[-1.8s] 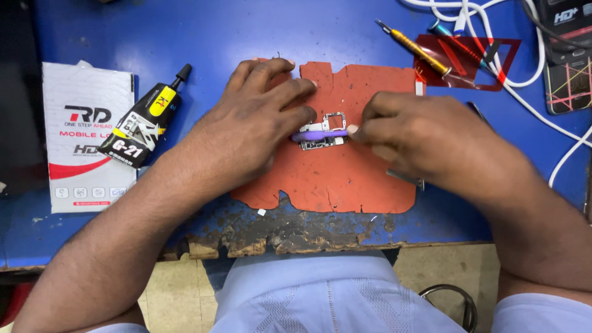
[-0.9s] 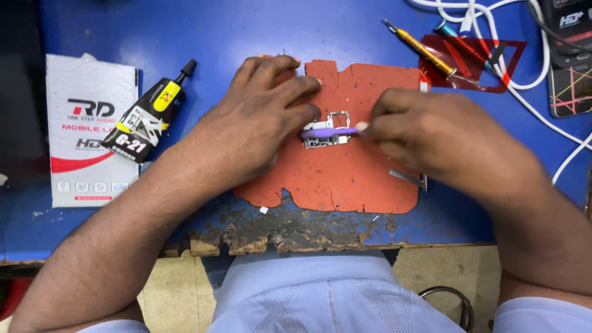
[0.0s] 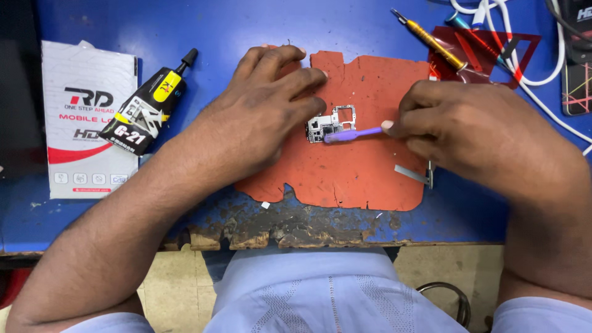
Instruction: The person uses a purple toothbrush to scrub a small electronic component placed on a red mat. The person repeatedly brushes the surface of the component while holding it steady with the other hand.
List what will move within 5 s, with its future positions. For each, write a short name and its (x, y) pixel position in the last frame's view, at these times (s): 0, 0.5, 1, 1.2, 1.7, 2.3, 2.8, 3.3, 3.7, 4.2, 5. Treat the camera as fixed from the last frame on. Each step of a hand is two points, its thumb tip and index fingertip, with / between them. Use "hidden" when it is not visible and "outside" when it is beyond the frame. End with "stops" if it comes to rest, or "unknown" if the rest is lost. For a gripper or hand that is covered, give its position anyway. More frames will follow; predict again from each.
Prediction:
purple toothbrush: (393, 129) (367, 126) (393, 120) (364, 124) (395, 116) (381, 125) (398, 119) (374, 130) (390, 128) (378, 128) (368, 127)
right hand: (396, 142)/(397, 139) (388, 141)/(376, 134) (400, 138)/(382, 126) (394, 143)/(380, 133) (401, 134)/(385, 120) (390, 146)/(382, 135) (407, 141)/(396, 128) (390, 143)/(376, 133) (402, 149)/(384, 137) (390, 150)/(380, 139) (388, 145)/(374, 137)

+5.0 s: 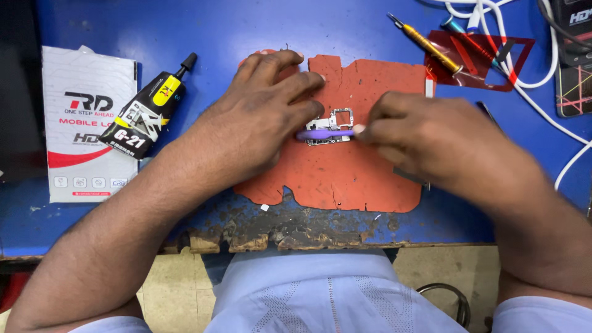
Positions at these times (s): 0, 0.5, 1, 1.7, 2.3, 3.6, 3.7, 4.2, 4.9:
purple toothbrush: (366, 131) (387, 124) (371, 133) (378, 128) (367, 136) (367, 132) (389, 126) (372, 130) (373, 136)
right hand: (387, 149)/(373, 141) (392, 142)/(380, 131) (387, 153)/(379, 143) (392, 149)/(382, 139) (390, 153)/(380, 144) (396, 150)/(378, 139) (398, 144)/(384, 132) (389, 147)/(384, 139) (404, 156)/(390, 144)

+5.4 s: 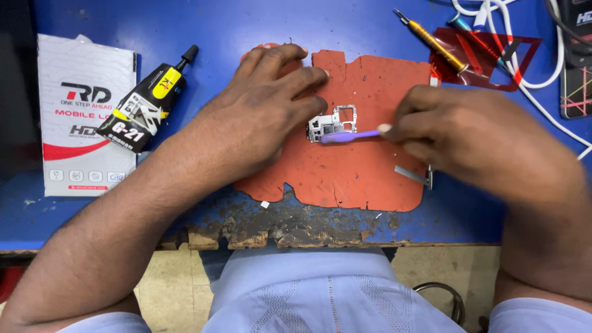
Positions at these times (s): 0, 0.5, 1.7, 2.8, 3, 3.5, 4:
purple toothbrush: (390, 132) (370, 129) (398, 119) (310, 79) (307, 76) (261, 82) (262, 83)
left hand: (292, 119)/(316, 105) (292, 120)/(316, 106) (291, 120)/(318, 104) (325, 92)/(348, 81) (301, 93)/(293, 76) (278, 100)/(278, 99) (281, 98)/(283, 94)
right hand: (399, 153)/(388, 144) (396, 146)/(383, 138) (403, 138)/(385, 124) (371, 120)/(379, 99) (404, 71)/(417, 57) (361, 113)/(341, 100) (371, 117)/(345, 108)

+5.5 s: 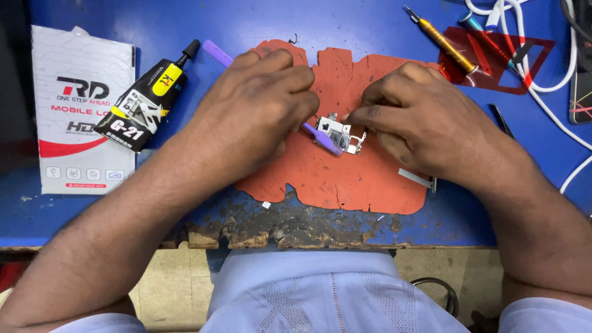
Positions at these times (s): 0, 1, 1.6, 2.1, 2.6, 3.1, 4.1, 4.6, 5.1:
purple toothbrush: (278, 101) (279, 98) (278, 99) (281, 98) (280, 95) (294, 103) (281, 96) (278, 96) (293, 111)
left hand: (276, 117)/(286, 115) (292, 119)/(296, 115) (289, 121)/(291, 117) (289, 116)/(292, 114) (287, 114)/(299, 104) (295, 113)/(303, 111) (289, 121)/(303, 108) (279, 127)/(296, 112) (290, 132)/(299, 124)
right hand: (377, 134)/(353, 120) (378, 142)/(357, 125) (377, 139)/(355, 127) (377, 139)/(357, 127) (375, 142)/(362, 124) (374, 143)/(362, 128) (376, 140)/(362, 123) (394, 144)/(352, 123) (387, 144)/(358, 131)

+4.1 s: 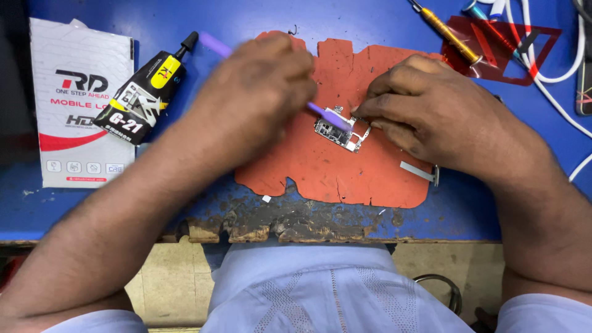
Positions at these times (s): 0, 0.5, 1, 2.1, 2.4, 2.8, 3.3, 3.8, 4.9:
purple toothbrush: (280, 87) (277, 86) (293, 102) (301, 106) (301, 107) (281, 80) (292, 101) (292, 103) (285, 85)
left hand: (289, 112)/(303, 99) (279, 118)/(296, 103) (290, 123)/(299, 115) (305, 118)/(306, 114) (314, 116)/(322, 109) (285, 110)/(302, 100) (291, 127)/(304, 115) (292, 121)/(307, 113) (293, 107)/(302, 103)
right hand: (377, 132)/(363, 114) (396, 135)/(353, 114) (389, 135)/(359, 122) (385, 133)/(360, 121) (382, 136)/(358, 124) (384, 133)/(358, 121) (385, 129)/(359, 121) (388, 134)/(360, 123) (383, 131)/(359, 121)

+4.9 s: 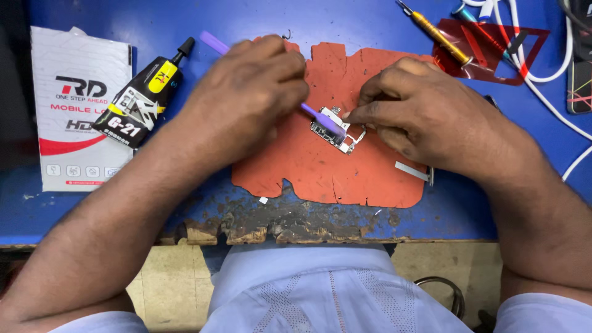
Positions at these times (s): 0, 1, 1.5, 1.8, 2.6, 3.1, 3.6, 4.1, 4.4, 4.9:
purple toothbrush: (278, 89) (287, 99) (267, 83) (271, 88) (291, 107) (268, 84) (296, 109) (275, 84) (269, 78) (281, 92)
left hand: (287, 111)/(295, 107) (291, 118)/(295, 113) (277, 106)/(283, 104) (274, 119)/(286, 108) (294, 123)/(298, 119) (272, 111)/(283, 105) (299, 125)/(302, 120) (294, 110)/(300, 104) (291, 101)/(296, 95) (287, 110)/(290, 108)

